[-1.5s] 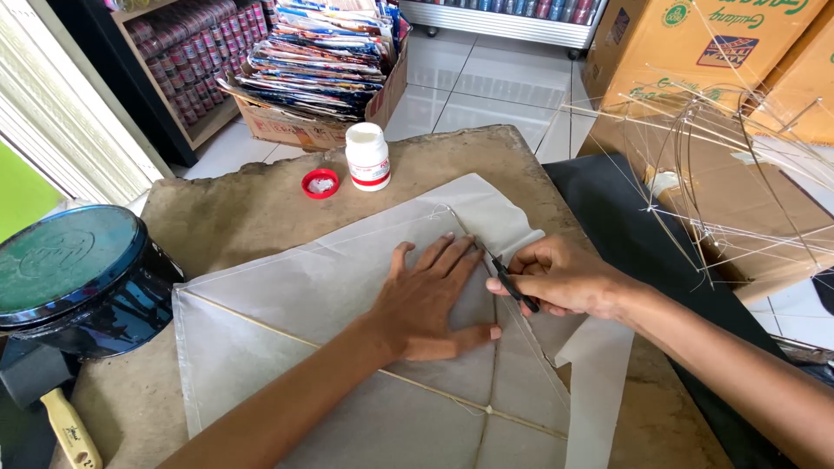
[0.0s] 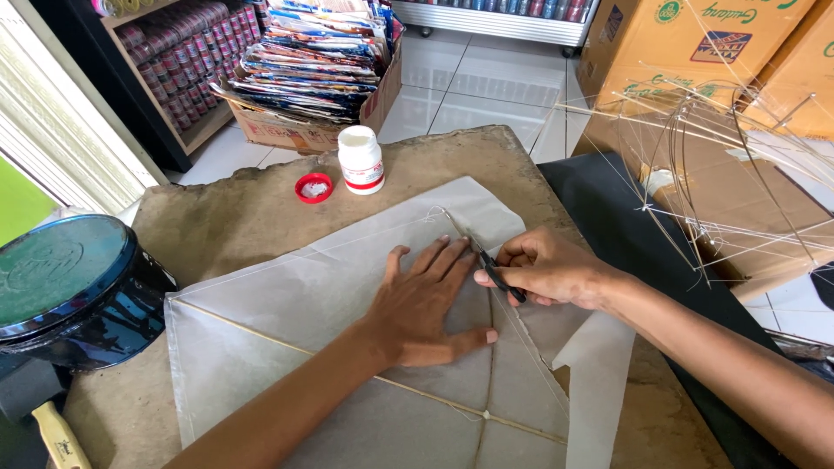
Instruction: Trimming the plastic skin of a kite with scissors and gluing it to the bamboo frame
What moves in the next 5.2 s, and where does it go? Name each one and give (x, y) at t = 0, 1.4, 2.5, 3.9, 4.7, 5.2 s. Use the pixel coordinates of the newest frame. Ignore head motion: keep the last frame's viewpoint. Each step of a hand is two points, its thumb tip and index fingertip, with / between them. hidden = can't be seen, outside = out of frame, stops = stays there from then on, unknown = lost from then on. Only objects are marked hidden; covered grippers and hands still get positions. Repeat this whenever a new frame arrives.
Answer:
black and orange scissors: (489, 263) (479, 251) (477, 247) (500, 286) (496, 287) (486, 284)
white plastic kite with bamboo frame: (375, 354) (373, 354) (373, 354) (377, 389) (372, 386) (371, 384)
left hand: (500, 333)/(476, 262) (497, 331)/(478, 261) (497, 334)/(477, 261) (485, 366)/(493, 306) (465, 337)/(478, 292) (457, 334)/(480, 295)
right hand: (483, 280)/(493, 284) (476, 268)/(486, 272) (473, 261)/(482, 264) (491, 293)/(511, 320) (486, 298)/(518, 319) (470, 300)/(514, 312)

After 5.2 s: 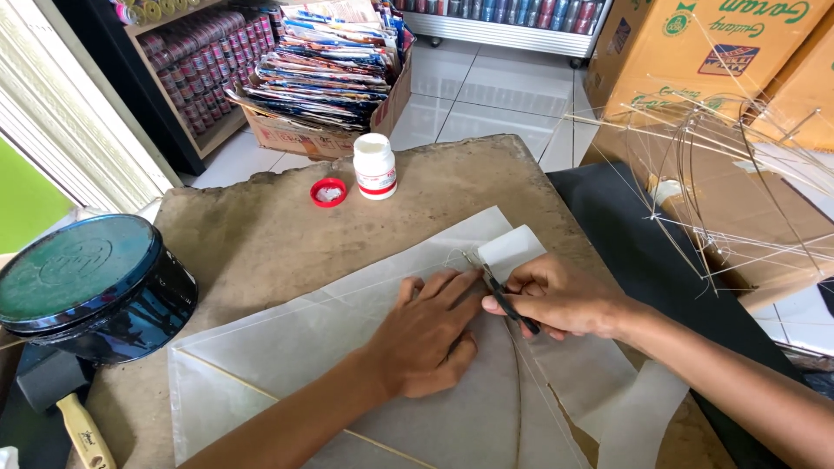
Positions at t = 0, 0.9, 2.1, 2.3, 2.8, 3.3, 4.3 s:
black and orange scissors: (496, 288) (495, 283) (494, 277) (492, 277) stops
right hand: (481, 303)/(524, 316) (480, 302)/(515, 311) (474, 281)/(520, 293) (473, 283)/(513, 299) (473, 278)/(518, 294) (471, 279)/(505, 298) (475, 278)/(521, 291)

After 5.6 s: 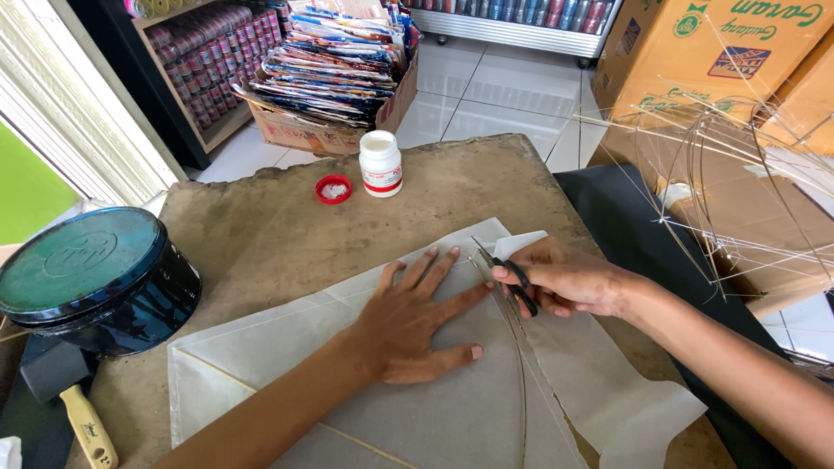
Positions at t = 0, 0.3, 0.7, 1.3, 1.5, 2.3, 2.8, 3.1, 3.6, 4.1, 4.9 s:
black and orange scissors: (502, 270) (500, 270) (498, 267) (495, 267) (494, 269) (492, 262) (490, 262) (486, 261) (484, 260) (483, 257) (522, 245)
right hand: (495, 274)/(506, 295) (492, 279)/(503, 296) (489, 274)/(502, 292) (488, 278)/(502, 294) (486, 283)/(501, 295) (483, 273)/(499, 286) (477, 272)/(495, 284) (477, 275)/(492, 282) (473, 274)/(489, 279) (472, 266)/(488, 276) (529, 275)/(529, 257)

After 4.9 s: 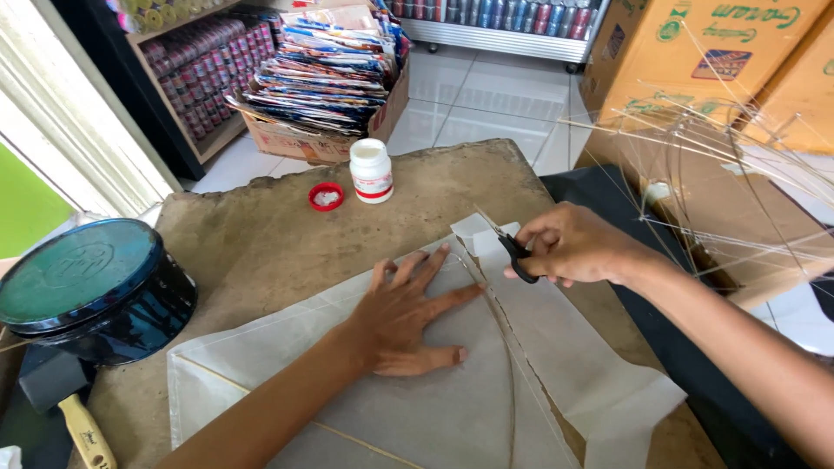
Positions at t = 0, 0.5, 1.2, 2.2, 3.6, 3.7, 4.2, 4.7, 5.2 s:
black and orange scissors: (509, 245) (515, 264) (496, 249) stops
white plastic kite with bamboo frame: (378, 380) (380, 384) (381, 388) (378, 385) (385, 385) (388, 381) (399, 388) stops
white plastic offcut strip: (602, 375) (602, 375) (602, 375) (557, 296) (561, 285) (564, 285) (566, 296) (576, 270) (612, 281)
left hand: (464, 355)/(483, 288) (461, 344)/(478, 285) (466, 343)/(465, 293) (463, 342)/(468, 294) (481, 418)/(523, 326) (470, 415)/(512, 327) (461, 414)/(493, 344) stops
right hand: (517, 273)/(517, 256) (527, 296)/(521, 266) (521, 254)/(508, 209) (531, 229)/(522, 210) (559, 241)/(543, 251) (558, 245)/(546, 259) (535, 321)/(562, 272) (597, 241)/(567, 252) (578, 325)/(540, 261)

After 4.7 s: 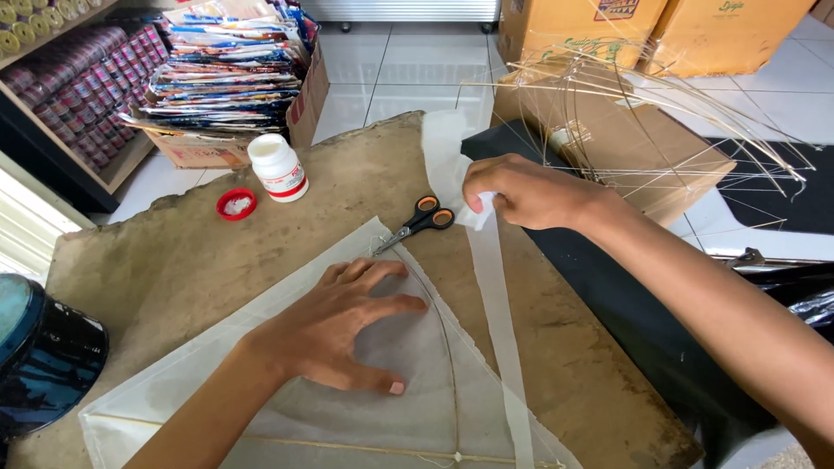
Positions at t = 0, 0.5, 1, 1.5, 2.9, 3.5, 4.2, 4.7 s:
black and orange scissors: (417, 223) (417, 223) (417, 223) (415, 223) (418, 207) (417, 154) (391, 189) (424, 192)
white plastic offcut strip: (480, 228) (502, 232) (445, 172) (416, 146) (416, 146) (449, 199) (433, 147) (431, 156)
left hand: (398, 394)/(426, 316) (401, 396)/(427, 317) (398, 394)/(423, 316) (407, 370)/(375, 290) (425, 392)/(378, 295) (422, 414)/(403, 298) (429, 453)/(413, 312) (428, 456)/(424, 315)
right hand: (510, 195)/(483, 212) (502, 279)/(458, 226) (476, 173)/(433, 187) (441, 208)/(428, 215) (441, 210)/(460, 209) (419, 168)/(418, 176) (412, 206)/(416, 194) (434, 212)/(443, 215)

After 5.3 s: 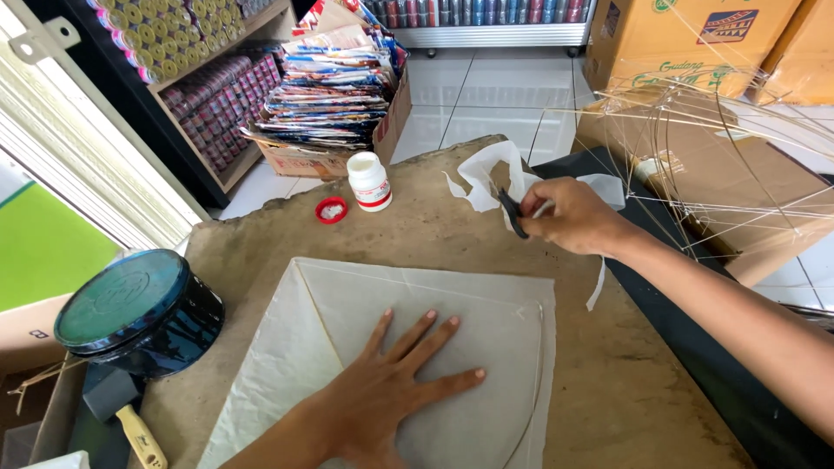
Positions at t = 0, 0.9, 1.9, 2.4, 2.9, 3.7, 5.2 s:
black and orange scissors: (509, 210) (538, 272) (596, 289) (581, 294) (596, 295) (579, 304) (577, 303)
white plastic kite with bamboo frame: (391, 373) (397, 367) (397, 361) (395, 360) (393, 345) (381, 366) (381, 361)
white plastic offcut strip: (511, 172) (528, 202) stops
left hand: outside/(483, 374) (470, 450)/(490, 348) (494, 294)/(490, 288) (502, 292)/(495, 294) (509, 289)/(503, 289) (522, 288)/(525, 293) (526, 283)/(525, 292)
right hand: (518, 228)/(519, 226) (544, 295)/(547, 293) (604, 311)/(599, 303) (600, 323)/(595, 305) (614, 327)/(601, 297) (602, 335)/(586, 295) (599, 336)/(592, 304)

